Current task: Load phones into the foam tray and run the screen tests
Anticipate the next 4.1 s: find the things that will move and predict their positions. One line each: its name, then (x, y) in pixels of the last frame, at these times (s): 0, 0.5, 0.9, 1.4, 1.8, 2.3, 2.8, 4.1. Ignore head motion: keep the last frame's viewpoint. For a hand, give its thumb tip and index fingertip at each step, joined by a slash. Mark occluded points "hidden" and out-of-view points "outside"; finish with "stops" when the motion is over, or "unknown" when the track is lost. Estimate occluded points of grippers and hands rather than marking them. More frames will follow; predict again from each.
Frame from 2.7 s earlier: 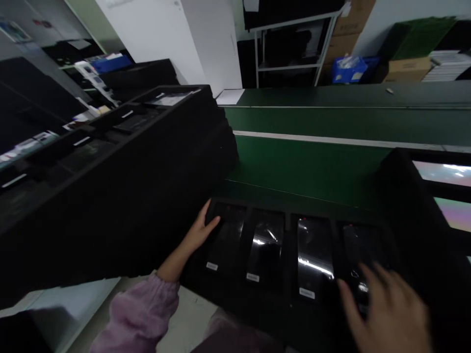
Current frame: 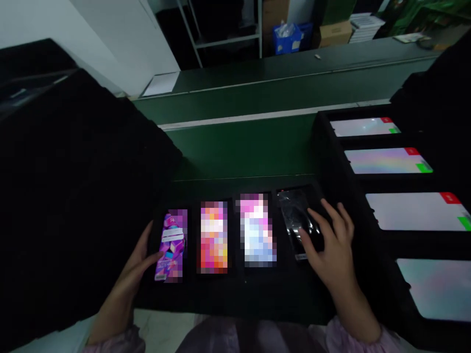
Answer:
left hand: (165, 243)/(152, 218) (147, 232)/(149, 226) (143, 232)/(145, 227) (142, 232)/(142, 230) (142, 232)/(142, 232) (139, 232)/(139, 232) stops
right hand: (301, 228)/(302, 213) (228, 256)/(228, 238) (279, 242)/(269, 236) (310, 238)/(302, 223) (306, 246)/(295, 245) (270, 255)/(261, 251) (268, 254)/(258, 243) (315, 247)/(300, 242)

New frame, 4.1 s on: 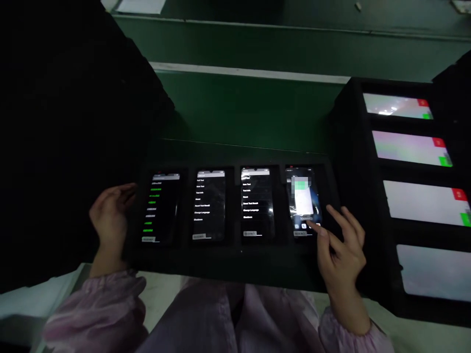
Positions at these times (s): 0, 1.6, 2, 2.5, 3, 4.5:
right hand: (320, 228)/(306, 222) (305, 220)/(300, 203) (262, 196)/(255, 185) (261, 194)/(255, 185) (302, 188)/(294, 179) (216, 195)/(208, 194)

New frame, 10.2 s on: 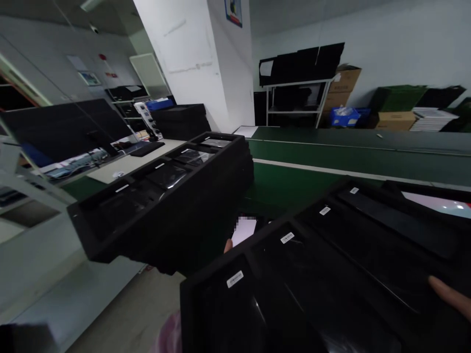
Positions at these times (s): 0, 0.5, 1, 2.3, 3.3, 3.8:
black foam tray of four phones: hidden (351, 249) (319, 274) (293, 261) stops

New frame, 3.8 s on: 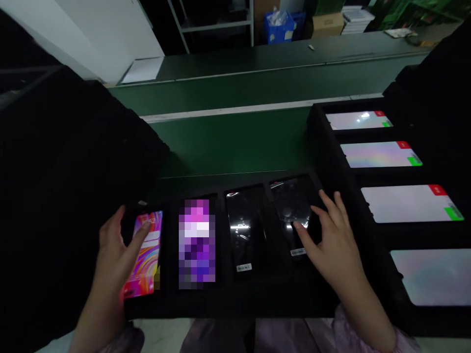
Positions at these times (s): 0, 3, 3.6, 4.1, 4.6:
left hand: (149, 219)/(118, 209) (127, 228)/(121, 218) (124, 233)/(119, 223) (130, 231)/(128, 223) unknown
right hand: (295, 220)/(304, 208) (300, 242)/(289, 248) (315, 244)/(301, 241) (303, 252)/(287, 246) (202, 283)/(200, 269)

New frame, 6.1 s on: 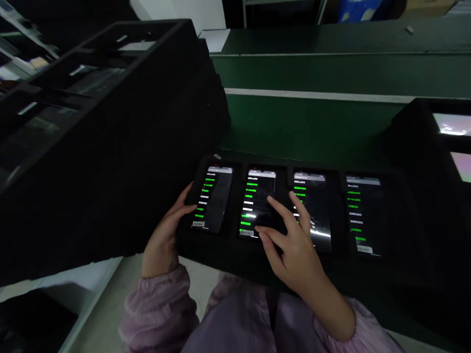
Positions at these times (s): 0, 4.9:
left hand: (200, 201)/(196, 180) (163, 231)/(167, 209)
right hand: (265, 230)/(256, 230) (388, 280)/(384, 241)

